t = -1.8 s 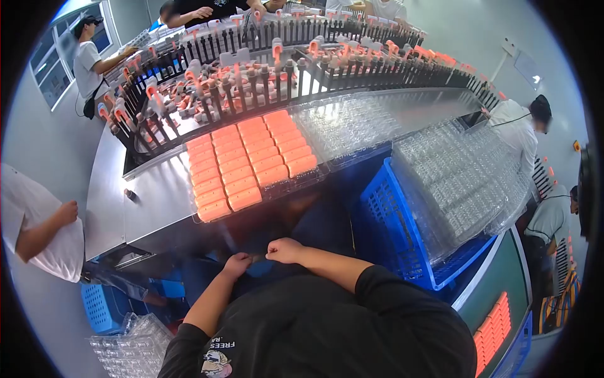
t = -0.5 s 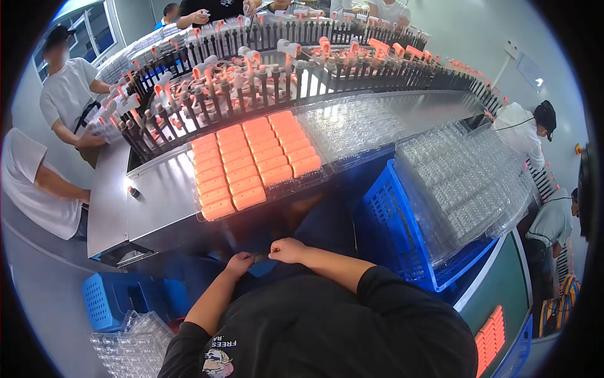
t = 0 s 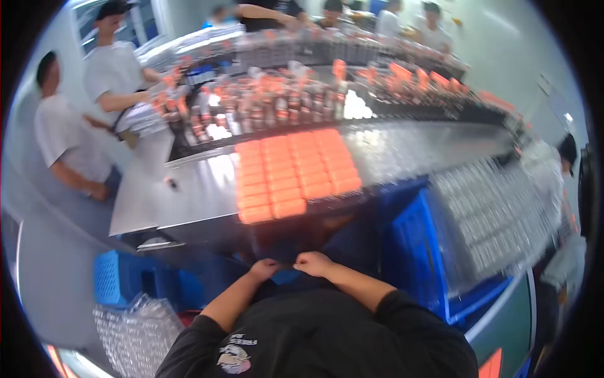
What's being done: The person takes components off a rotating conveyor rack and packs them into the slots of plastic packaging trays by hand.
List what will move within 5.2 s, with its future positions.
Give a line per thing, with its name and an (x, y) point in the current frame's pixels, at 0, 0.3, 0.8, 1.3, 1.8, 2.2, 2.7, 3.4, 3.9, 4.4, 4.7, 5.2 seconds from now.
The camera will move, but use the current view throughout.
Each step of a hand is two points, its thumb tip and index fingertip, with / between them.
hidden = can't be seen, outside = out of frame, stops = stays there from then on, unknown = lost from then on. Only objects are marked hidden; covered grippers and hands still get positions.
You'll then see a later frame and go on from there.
clear tray filled with orange shells: (295, 176) (295, 176) (295, 176) (295, 176) (295, 176) (295, 176) (295, 176) (295, 176) (295, 176) (295, 176) (290, 174) (260, 179)
clear plastic slotted tray: (386, 155) (386, 155) (386, 155) (386, 155) (386, 155) (386, 155) (386, 155) (386, 155) (386, 155) (386, 155) (387, 154) (364, 158)
orange plastic shell: hidden hidden (351, 69) (351, 69) (269, 72) (330, 198) (265, 204) stops
orange plastic shell: hidden hidden (380, 71) (380, 71) (328, 67) (350, 191) stops
orange plastic shell: hidden hidden hidden hidden hidden (306, 70) (306, 70) (270, 81) (347, 127) (315, 133) stops
orange plastic shell: hidden hidden hidden hidden hidden (343, 66) (343, 66) (373, 105) (367, 124) (372, 124) (338, 130) (338, 130)
left hand: (278, 267)/(278, 266) (280, 266)/(280, 265) (290, 284)/(287, 280) (288, 104)/(290, 106) (272, 82)/(269, 77) (333, 208)/(331, 188) (301, 155)/(294, 146) (267, 88)/(270, 79) (356, 126)/(354, 127) (366, 144)/(369, 136) (310, 200)/(307, 175) (269, 211)/(267, 183)
right hand: (294, 266)/(298, 265) (294, 267)/(299, 266) (297, 264)/(301, 264) (355, 65)/(352, 54) (317, 75)/(318, 65) (352, 188)/(347, 174) (328, 114)/(325, 94) (371, 109)/(367, 97) (374, 124)/(369, 122) (374, 134)/(374, 129) (376, 166)/(382, 158) (340, 167)/(350, 160)

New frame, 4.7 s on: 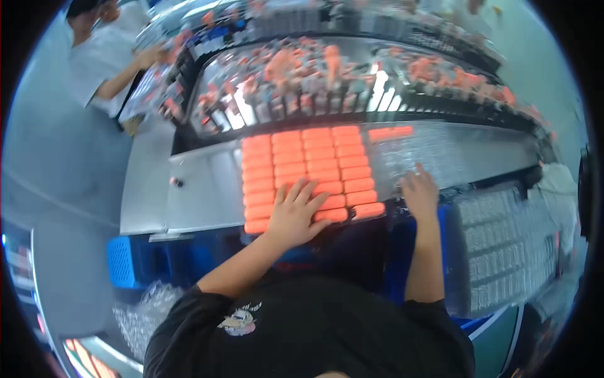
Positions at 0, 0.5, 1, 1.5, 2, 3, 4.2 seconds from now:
clear tray filled with orange shells: (308, 178) (274, 182) (262, 183) stops
clear plastic slotted tray: (415, 163) (390, 166) (377, 167) stops
orange plastic shell: (368, 210) (368, 210) (316, 219) stops
orange plastic shell: hidden hidden (419, 67) (419, 67) (314, 49) (371, 160) (383, 159)
left hand: (328, 222)/(327, 194) (283, 230)/(282, 200) (199, 221)/(189, 212) (202, 225)/(197, 216) (185, 198)/(184, 204) (201, 95)/(207, 93) (187, 44)/(182, 54)
right hand: (403, 181)/(410, 171) (365, 181)/(375, 172) (332, 220)/(334, 212) (326, 201)/(331, 194) (318, 70)/(315, 55) (350, 162)/(357, 154) (363, 161)/(371, 147)

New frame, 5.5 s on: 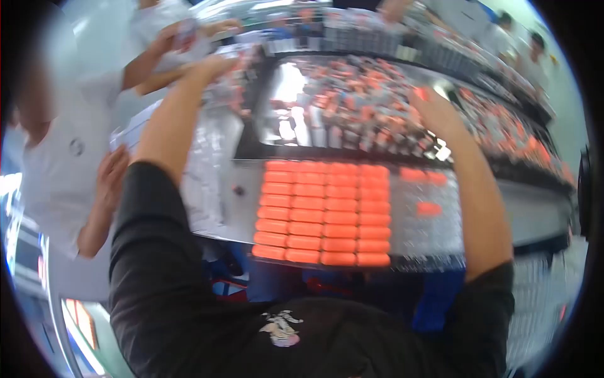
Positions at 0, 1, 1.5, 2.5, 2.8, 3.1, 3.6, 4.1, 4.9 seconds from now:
orange plastic shell: (421, 95) (382, 185) (431, 193) (422, 197) stops
orange plastic shell: hidden (205, 53) (315, 140) (419, 180) (437, 188) stops
orange plastic shell: hidden hidden hidden (339, 96) (418, 219) (417, 182) (417, 183) (422, 182) (416, 185)
orange plastic shell: hidden hidden hidden (398, 97) (469, 199) (452, 190) (455, 196) (440, 196) (439, 198)
left hand: (238, 64)/(228, 68) (214, 51)/(212, 50) (328, 140)/(321, 134) (360, 103)/(350, 89) (431, 219)/(415, 203) (430, 187)/(422, 171) (418, 193)/(427, 178) (422, 185)/(433, 184) (421, 192)/(431, 177)
right hand: (413, 103)/(419, 100) (403, 163)/(397, 146) (448, 192)/(445, 179) (409, 108)/(407, 105) (461, 204)/(459, 185) (452, 197)/(453, 184) (457, 194)/(451, 190) (445, 203)/(442, 194) (444, 204)/(440, 195)

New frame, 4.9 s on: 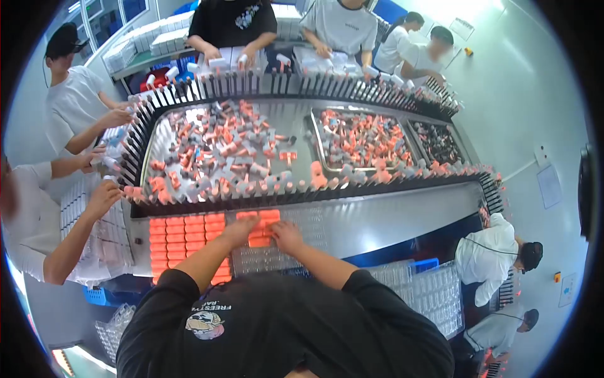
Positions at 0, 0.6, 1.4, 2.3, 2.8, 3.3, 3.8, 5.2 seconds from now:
clear tray filled with orange shells: (189, 248) (189, 248) (189, 248) (189, 248) (189, 248) (192, 267) (203, 247) outside
left hand: (248, 231)/(258, 217) (258, 228)/(263, 220) (263, 248)/(262, 242) (258, 247)/(256, 244) (261, 258)/(264, 241) (176, 276)/(174, 277) (177, 275)/(182, 278) outside
right hand: (273, 235)/(270, 229) (274, 239)/(271, 231) (273, 239)/(271, 232) (277, 238)/(276, 231) (278, 236)/(276, 223) (275, 233)/(274, 223) (271, 235)/(271, 225) outside

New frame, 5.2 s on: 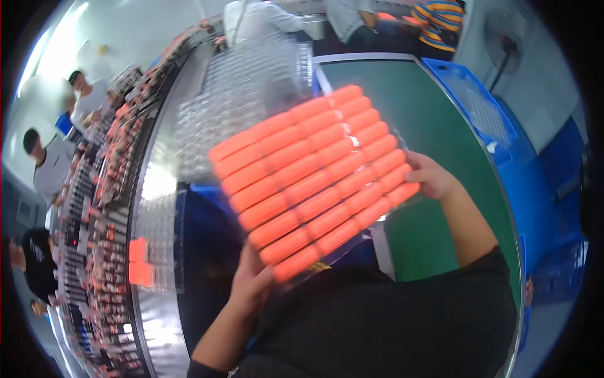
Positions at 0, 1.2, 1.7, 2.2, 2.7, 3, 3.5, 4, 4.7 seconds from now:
clear tray filled with orange shells: (314, 181) (357, 203) (354, 198) (349, 193) (345, 186) (345, 186) (345, 186) (345, 186) hidden
clear plastic slotted tray: (157, 241) (156, 241) (159, 297) (163, 294) stops
left hand: (275, 268)/(267, 229) (175, 265)/(164, 262) (155, 322)/(147, 319) (149, 315)/(145, 315) (154, 346)/(152, 347) (158, 348)/(160, 351) (152, 347)/(158, 351) stops
right hand: (404, 180)/(383, 156) (337, 194)/(341, 168) (172, 307)/(157, 305) (148, 309)/(141, 299) (147, 303)/(143, 298) (148, 303)/(144, 300) (150, 216)/(149, 204) (152, 216)/(153, 207) (154, 213)/(157, 210)

